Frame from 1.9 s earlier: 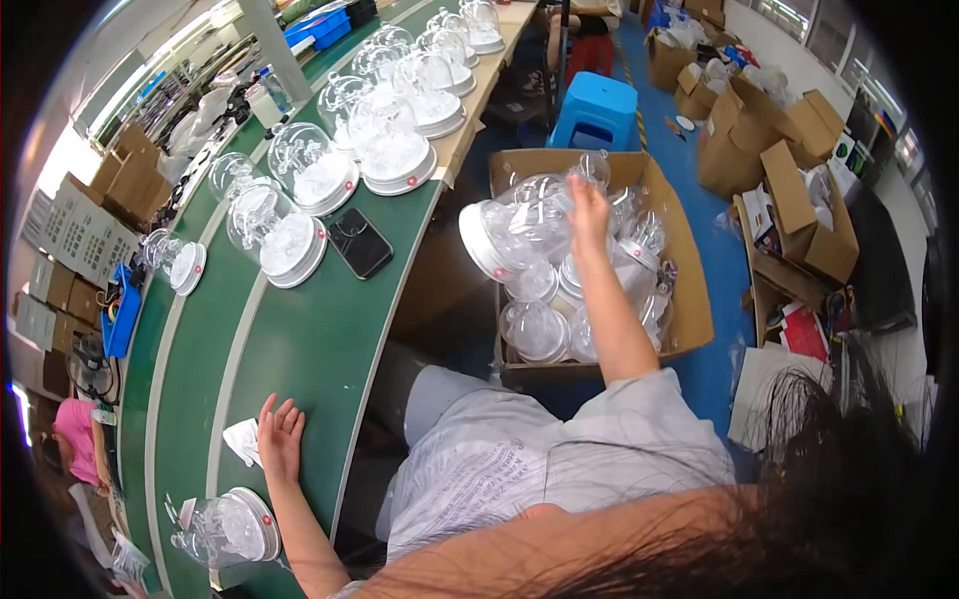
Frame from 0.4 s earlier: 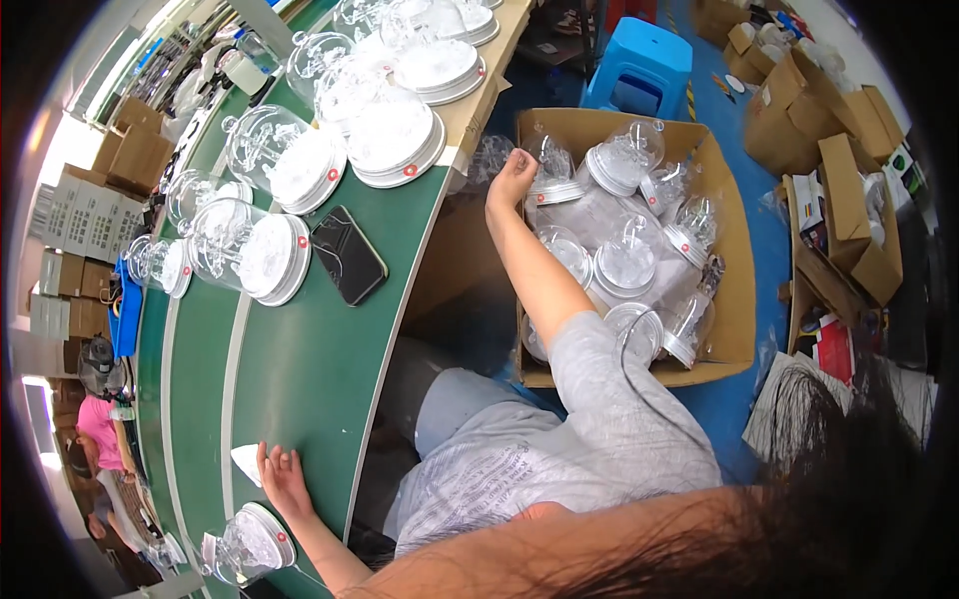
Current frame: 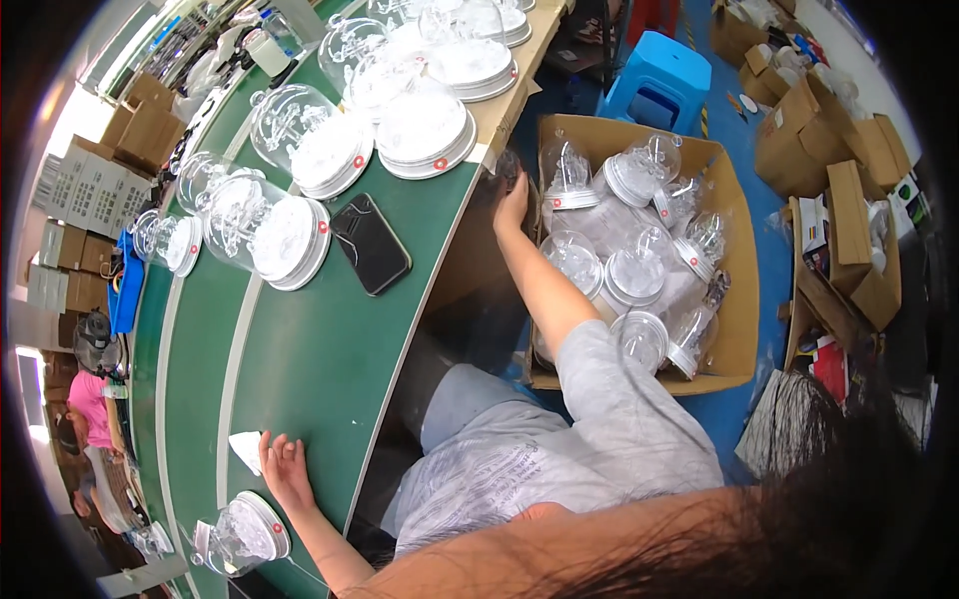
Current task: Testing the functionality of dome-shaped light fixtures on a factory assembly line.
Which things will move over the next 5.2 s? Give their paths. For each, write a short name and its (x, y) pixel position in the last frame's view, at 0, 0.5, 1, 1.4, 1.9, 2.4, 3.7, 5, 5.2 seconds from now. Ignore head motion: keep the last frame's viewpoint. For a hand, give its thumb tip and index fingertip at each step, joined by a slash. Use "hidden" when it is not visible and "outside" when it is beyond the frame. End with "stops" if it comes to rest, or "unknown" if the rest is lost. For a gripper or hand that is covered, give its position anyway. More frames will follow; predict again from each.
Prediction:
clear dome lamp with white base: (243, 536) (243, 536) (243, 536) (245, 532) (270, 477) (277, 472) (289, 457) stops
paper barcode hang tag: (202, 538) (202, 538) (202, 538) (205, 513) (208, 480) (207, 507) (183, 486) outside outside
left hand: (269, 454)/(264, 433) (294, 467)/(290, 451) (206, 571)/(193, 562) (204, 535)/(191, 529) (227, 499)/(199, 491) (230, 505)/(200, 503) (226, 503)/(212, 504) outside outside
right hand: (499, 178)/(515, 165) (523, 187)/(531, 171) (412, 212)/(409, 190) (300, 343)/(277, 328) (229, 471)/(203, 480) (216, 518)/(201, 533) (185, 497)/(155, 475) (208, 495)/(170, 483) (226, 511)/(194, 501)

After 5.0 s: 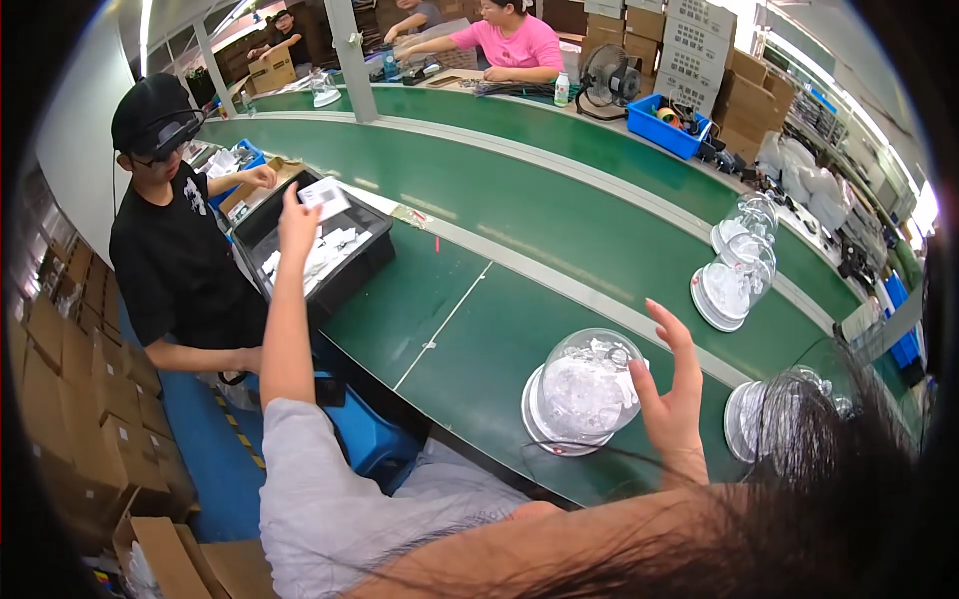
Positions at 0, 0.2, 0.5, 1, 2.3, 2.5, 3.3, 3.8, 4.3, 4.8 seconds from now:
clear dome lamp with white base: (584, 392) (582, 390) (581, 388) (605, 372) (557, 387) (558, 389) (553, 380) (558, 380) (481, 331) (376, 275)
paper barcode hang tag: (322, 199) (316, 233) (302, 224) (302, 224) (302, 224) (302, 224) (302, 224) hidden hidden hidden
white wiping cloth: (640, 367) (640, 367) (640, 367) (640, 367) (640, 367) (640, 367) (640, 367) (610, 363) (577, 358) (582, 361)
left hand: (314, 208)/(290, 189) (304, 213)/(276, 196) (457, 266)/(466, 238) (556, 432)/(569, 338) (530, 440)/(528, 356) (528, 441)/(528, 357) (524, 435)/(518, 335) (577, 346)/(596, 309) (464, 251)/(474, 230) (345, 248)/(328, 207)
right hand: (632, 362)/(653, 303) (598, 369)/(609, 314) (620, 345)/(620, 325) (684, 316)/(672, 303) (623, 351)/(606, 345) (620, 353)/(604, 348) (611, 347)/(594, 347) (601, 348)/(594, 336) (585, 337)/(574, 336) (589, 342)/(580, 338)

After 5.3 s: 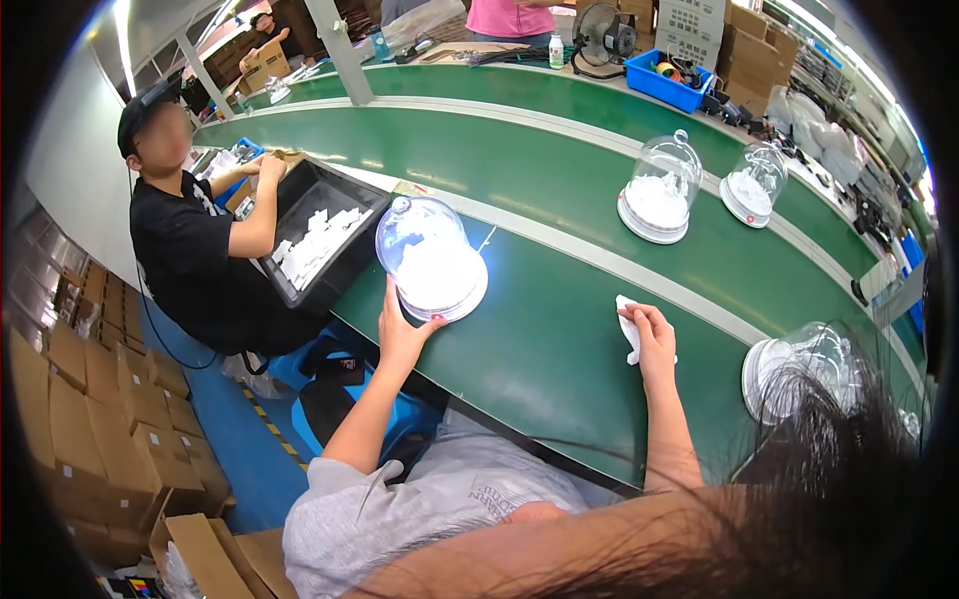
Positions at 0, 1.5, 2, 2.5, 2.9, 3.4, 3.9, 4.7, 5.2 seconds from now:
clear dome lamp with white base: (432, 262) (464, 269) (464, 269) (464, 269) (464, 269) (464, 269) (464, 269) (469, 261) (490, 262)
white wiping cloth: (629, 328) (669, 337) (692, 334) stops
left hand: (444, 320)/(390, 274) (601, 378)/(611, 378) (634, 384)/(657, 381) (654, 393)/(677, 392) (655, 396)/(680, 393) (649, 393)/(676, 390) (523, 324)/(530, 297) (491, 340)/(494, 321) (666, 400)/(681, 391)
right hand: (637, 311)/(627, 307) (643, 329)/(636, 327) (647, 330)/(646, 328) (649, 332)/(649, 328) (649, 333)/(649, 330) (648, 335)/(647, 330) (658, 335)/(654, 331) (663, 339)/(658, 334) (664, 342)/(661, 337)

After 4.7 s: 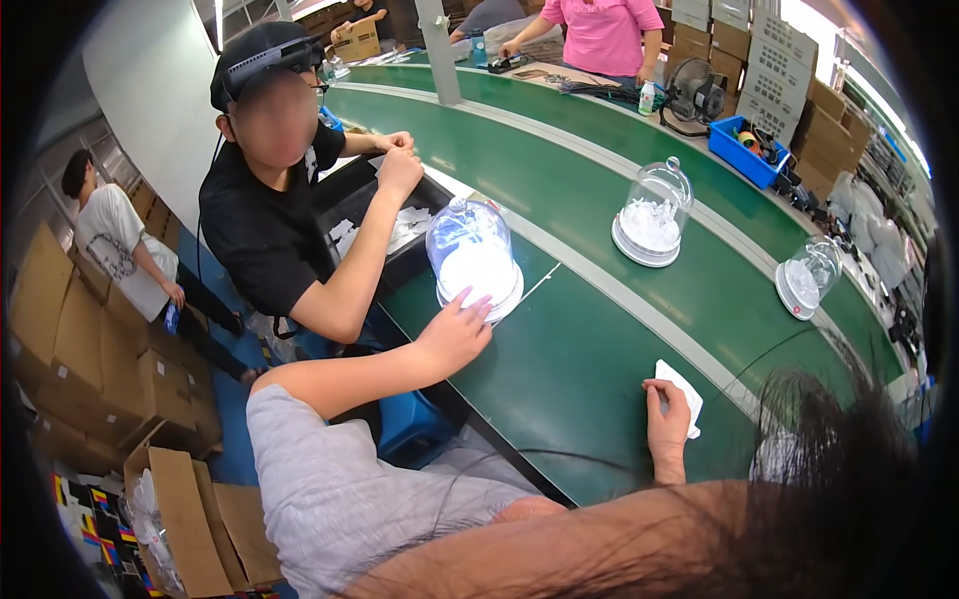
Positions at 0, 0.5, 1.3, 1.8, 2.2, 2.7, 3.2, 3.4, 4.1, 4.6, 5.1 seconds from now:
clear dome lamp with white base: (652, 214) (652, 214) (652, 214) (652, 214) (652, 214) (624, 201) (663, 214) (706, 286) (678, 333) (656, 317) (665, 317)
left hand: (477, 342)/(486, 325) (631, 448)/(649, 443) (636, 449)/(664, 457) (636, 445)/(665, 451) (640, 436)/(670, 436) (635, 150)/(617, 122) (664, 173)/(658, 156) (687, 209)/(673, 190) (701, 259)/(710, 251) (685, 256)/(692, 237) (650, 316)/(673, 292)
right hand: (652, 389)/(649, 383) (654, 393)/(652, 387) (643, 397)/(646, 388) (641, 395)/(641, 387) (637, 394)/(638, 385) (658, 387)/(665, 370) (659, 380)/(671, 358) (660, 373)/(684, 351) (680, 367)/(647, 350) (666, 378)/(636, 363) (635, 387)/(655, 359)

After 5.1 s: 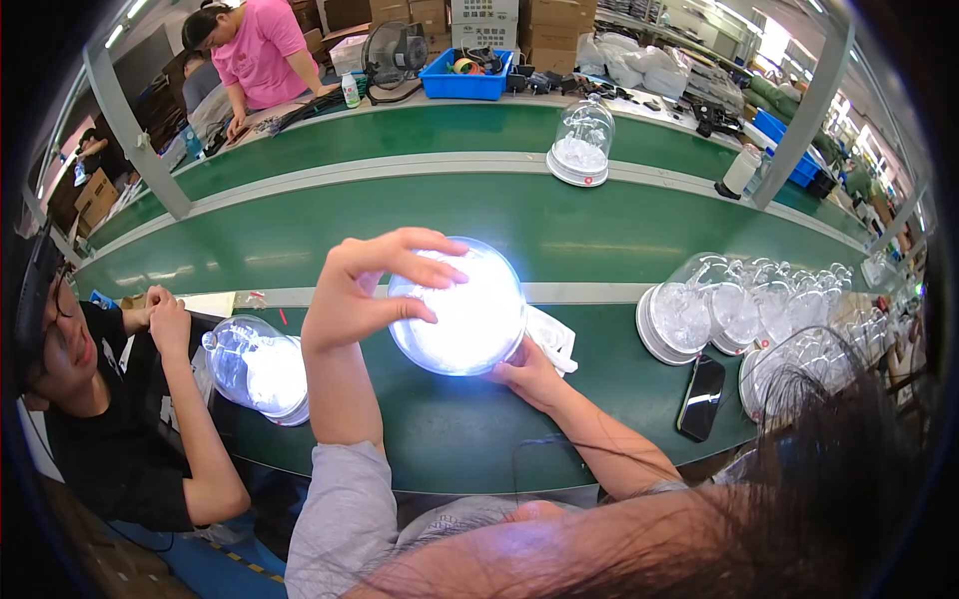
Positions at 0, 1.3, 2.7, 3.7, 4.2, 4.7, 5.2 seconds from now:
clear dome lamp with white base: (457, 307) (447, 299) (351, 282) (351, 282) (351, 282) (350, 279) (385, 272)
left hand: (437, 325)/(442, 288) (440, 219)/(444, 193) (600, 407)/(592, 400) (606, 408)/(596, 398) (538, 295)/(536, 283) (339, 228)/(343, 196) (380, 221)/(373, 205)
right hand: (490, 365)/(491, 324) (492, 356)/(476, 341) (490, 365)/(474, 345) (497, 359)/(480, 343) (493, 355)/(475, 344) (496, 359)/(477, 346) (489, 357)/(471, 336)

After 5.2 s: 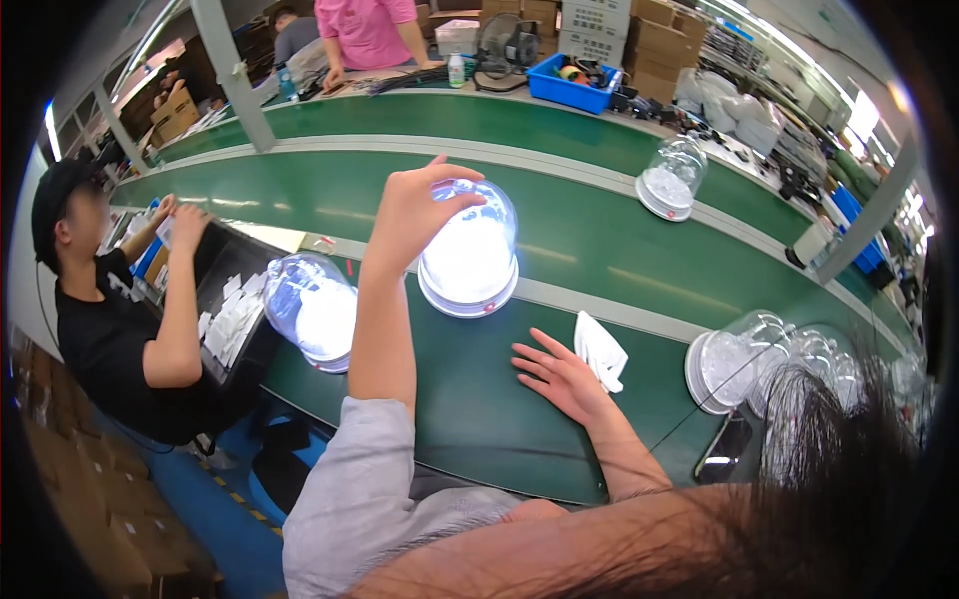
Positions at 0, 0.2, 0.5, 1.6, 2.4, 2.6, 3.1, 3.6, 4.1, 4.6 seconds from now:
clear dome lamp with white base: (468, 250) (506, 284) (518, 297) (453, 195) (444, 189) stops
left hand: (477, 200)/(472, 182) (506, 214)/(499, 191) (525, 234)/(525, 206) (464, 161)/(448, 144) (619, 439)/(622, 429) (616, 436)/(618, 431) (630, 435)/(635, 429) (625, 433)/(632, 425) stops
right hand: (542, 358)/(528, 333) (545, 347)/(521, 342) (554, 351)/(530, 355) (551, 350)/(534, 334) (545, 352)/(531, 338) (537, 346)/(522, 334) (540, 343)/(530, 335) (533, 344)/(524, 332) (539, 345)/(529, 334) (531, 342)/(521, 327)

